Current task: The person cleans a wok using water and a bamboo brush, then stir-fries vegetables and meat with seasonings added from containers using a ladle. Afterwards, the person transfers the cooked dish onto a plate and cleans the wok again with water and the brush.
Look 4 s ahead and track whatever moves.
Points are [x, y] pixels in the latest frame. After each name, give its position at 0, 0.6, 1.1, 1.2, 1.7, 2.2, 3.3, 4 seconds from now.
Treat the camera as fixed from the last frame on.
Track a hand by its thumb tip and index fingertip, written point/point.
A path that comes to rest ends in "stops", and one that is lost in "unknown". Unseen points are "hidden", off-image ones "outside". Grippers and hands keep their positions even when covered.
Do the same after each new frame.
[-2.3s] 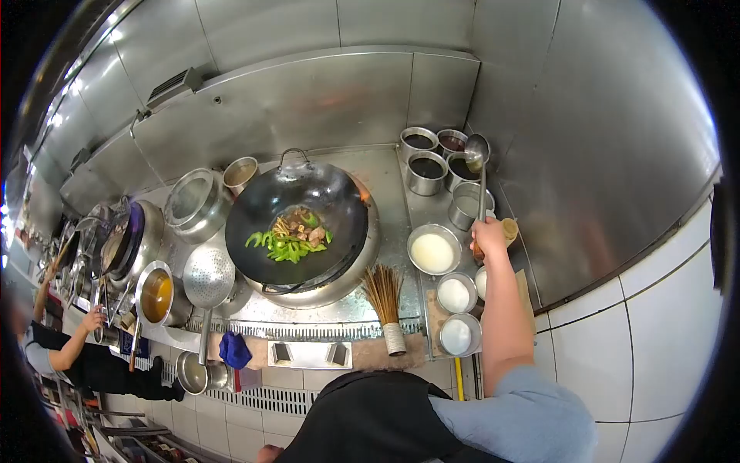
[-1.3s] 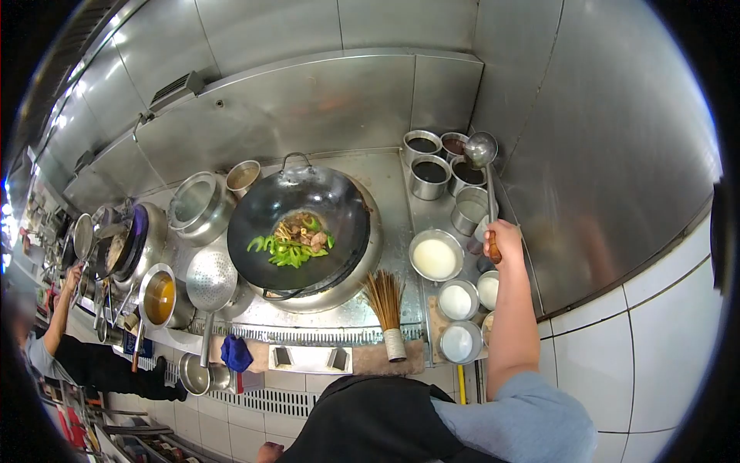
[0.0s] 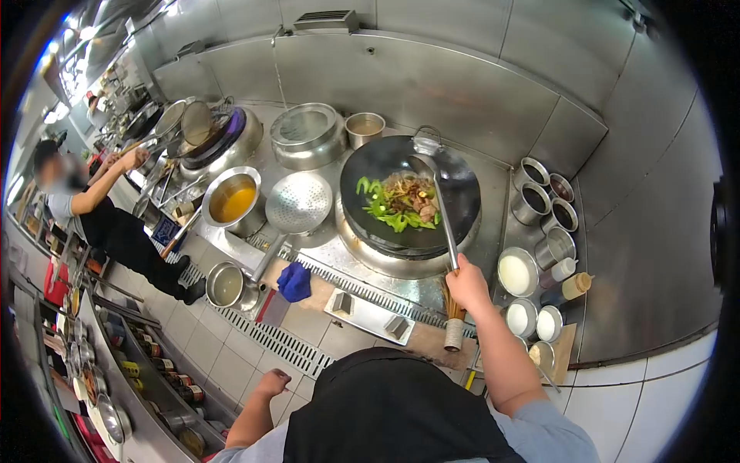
long steel ladle with wooden grip: [443, 214] [430, 228] [412, 195] [398, 197] [416, 274] [458, 334] [464, 326] [488, 314]
small metal spoon: [546, 376] [546, 376] [546, 376] [546, 376] [537, 366] [539, 373] [525, 327] [549, 335]
left hand: [288, 375]/[284, 376] [301, 283]/[299, 275] [388, 269]/[391, 263] [380, 266]/[380, 261] [352, 301]/[347, 294] [418, 332]/[417, 317] [424, 326]/[425, 313] [453, 307]/[454, 296]
right hand: [452, 274]/[455, 262] [430, 286]/[436, 273] [369, 297]/[387, 273] [400, 324]/[410, 305] [557, 379]/[551, 374] [562, 384]/[555, 381] [553, 334]/[546, 333] [572, 344]/[566, 342]

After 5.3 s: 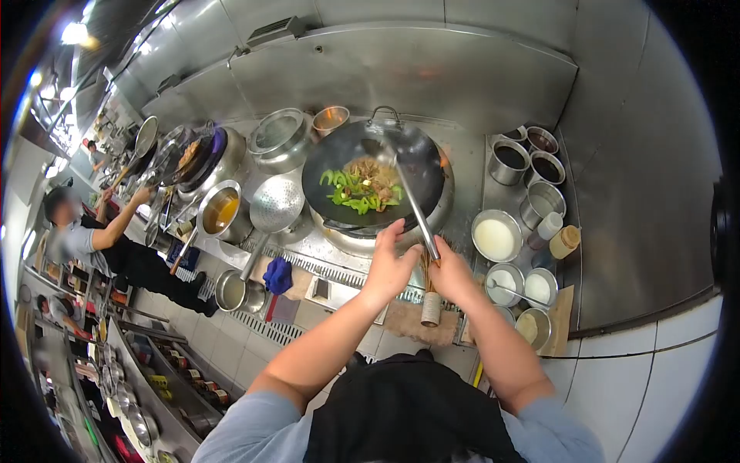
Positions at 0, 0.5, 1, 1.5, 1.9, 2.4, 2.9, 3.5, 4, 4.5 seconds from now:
long steel ladle with wooden grip: [410, 199] [407, 202] [421, 205] [414, 199] [378, 203] [366, 197] [391, 210] [441, 208] [444, 208] [427, 208]
squeeze bottle with yellow cap: [558, 248] [558, 248] [568, 234] [369, 112] [295, 172] [282, 177] [367, 150] [581, 243] [569, 255] [569, 255]
squeeze bottle with white cap: [545, 230] [545, 230] [545, 230] [545, 230] [545, 230] [545, 230] [545, 230] [545, 230] [546, 228] [546, 203]
left hand: [413, 247]/[402, 225] [532, 269]/[533, 246] [576, 249]/[563, 228] [380, 132]/[344, 107] [321, 183]/[319, 162] [305, 188]/[306, 168] [382, 144]/[366, 127] [585, 260]/[584, 237] [551, 248]/[538, 221] [552, 215]/[540, 188]
right hand: [434, 263]/[438, 234] [405, 238]/[404, 251] [434, 276]/[431, 268] [426, 266]/[419, 252] [393, 264]/[391, 258] [376, 259]/[376, 251] [400, 255]/[402, 234] [454, 282]/[452, 274] [462, 288]/[458, 284] [442, 293]/[448, 281]

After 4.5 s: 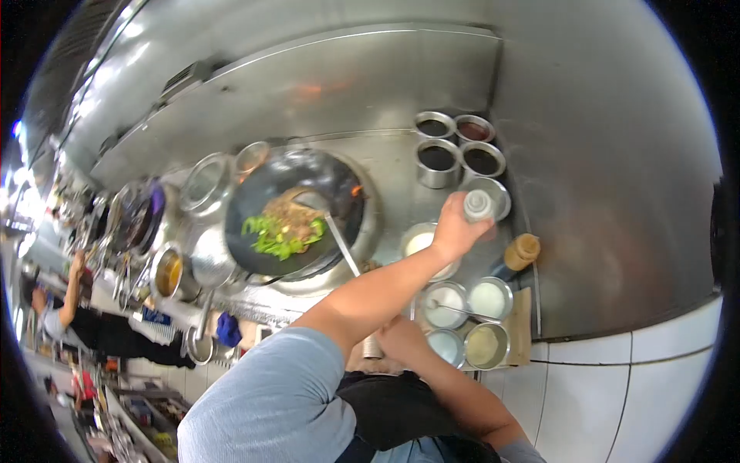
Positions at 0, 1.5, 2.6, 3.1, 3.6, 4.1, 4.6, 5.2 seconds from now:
long steel ladle with wooden grip: [341, 243] [320, 222] [333, 266] [291, 235] [278, 242] [289, 282] [274, 265] [301, 248]
squeeze bottle with white cap: [476, 208] [232, 230] [495, 244] stops
left hand: [484, 223]/[464, 195] [245, 239]/[226, 231] [428, 270]/[431, 252] [231, 331]/[234, 328] [230, 338]/[233, 334] [241, 299]/[239, 291] [285, 283]/[275, 285] [286, 283]/[276, 286]
right hand: [373, 329]/[380, 313] [345, 280]/[349, 261] [419, 324]/[407, 294] [305, 292]/[314, 273] [305, 285]/[306, 262] [347, 348]/[347, 318] [325, 318]/[326, 291] [325, 295]/[329, 280]

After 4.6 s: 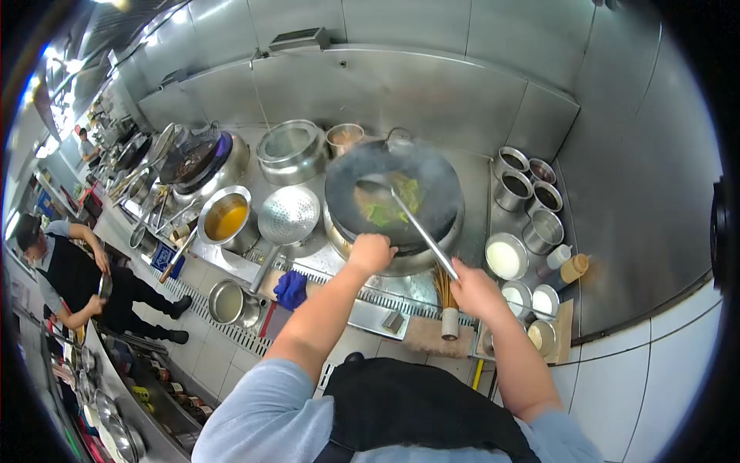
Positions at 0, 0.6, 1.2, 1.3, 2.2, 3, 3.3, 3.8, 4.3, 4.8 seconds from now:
long steel ladle with wooden grip: [416, 225] [429, 220] [417, 224] [418, 232] [440, 221] [277, 153] [294, 148] [438, 114] [529, 289] [519, 297]
left hand: [397, 250]/[382, 251] [402, 249]/[387, 251] [399, 251]/[384, 251] [399, 249]/[385, 251] [383, 252]/[376, 242] [233, 309]/[233, 312] [235, 292]/[233, 293] [271, 295]/[270, 295] [429, 318]/[425, 315] [490, 268]/[488, 276]
right hand: [458, 279]/[457, 258] [445, 265]/[444, 254] [445, 277]/[442, 268] [447, 282]/[443, 272] [452, 283]/[448, 271] [287, 152]/[283, 158] [306, 151]/[304, 156] [450, 165]/[458, 161] [517, 354]/[520, 348] [509, 354]/[514, 350]

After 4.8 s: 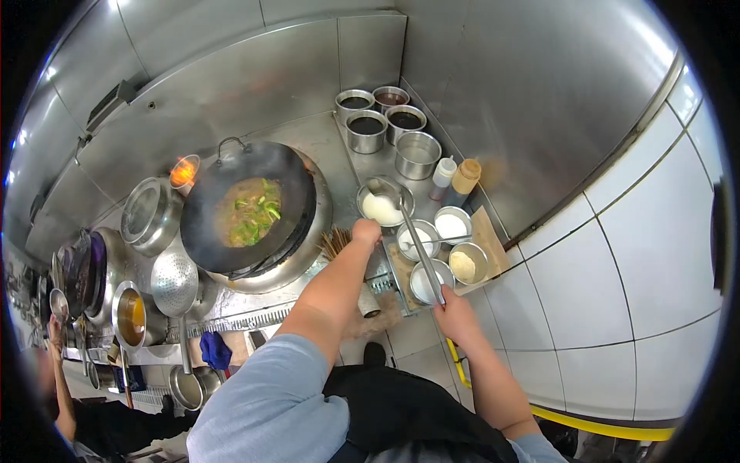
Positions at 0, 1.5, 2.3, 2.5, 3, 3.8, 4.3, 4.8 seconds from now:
long steel ladle with wooden grip: [416, 241] [425, 230] [420, 232] [419, 233] [418, 236] [425, 232] [423, 233] [435, 232]
left hand: [377, 221]/[380, 230] [360, 252]/[360, 256] [376, 221]/[363, 211] [377, 220]/[374, 215] [381, 223]/[378, 215] [380, 223]/[367, 211] [374, 227]/[363, 216] [331, 324]/[337, 321]
right hand: [438, 303]/[442, 294] [447, 297]/[443, 291] [442, 298]/[447, 291] [445, 298]/[449, 290] [444, 301]/[448, 291] [447, 295]/[447, 292] [448, 293]/[449, 295] [465, 290]/[457, 284]

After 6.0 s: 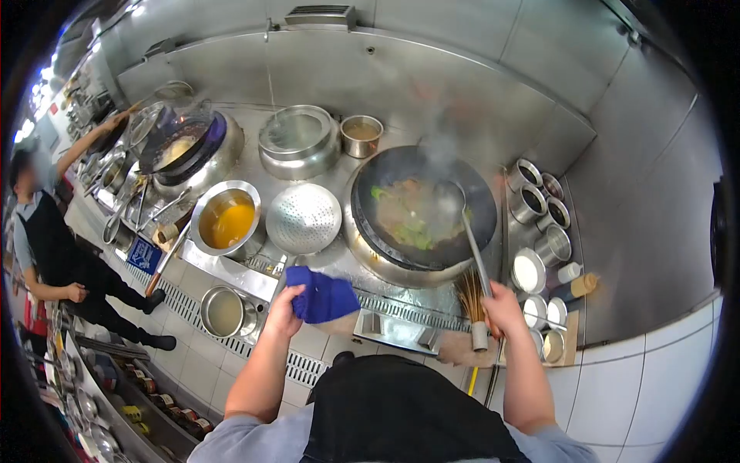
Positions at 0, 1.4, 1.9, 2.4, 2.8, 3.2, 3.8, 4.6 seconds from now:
long steel ladle with wooden grip: [474, 245] [475, 272] [474, 287] [479, 242] [485, 234] [468, 243] [468, 243] [459, 243]
black wok: [423, 203] [429, 223] [431, 225] [429, 215] [428, 208] stops
blue cloth: [321, 295] [428, 278] [425, 286] [416, 273] [417, 268] [416, 269] [417, 269] [399, 281]
left hand: [305, 285]/[313, 278] [424, 262]/[426, 264] [424, 268]/[426, 273] [415, 257]/[413, 257] [417, 253]/[415, 253] [415, 256]/[415, 256] [417, 256]/[416, 255] [400, 258]/[407, 269]
right hand: [483, 301]/[477, 287] [520, 328]/[513, 300] [526, 348]/[517, 317] [496, 316]/[501, 288] [502, 307]/[508, 281] [482, 301]/[487, 280] [482, 302]/[484, 282] [493, 315]/[488, 288]

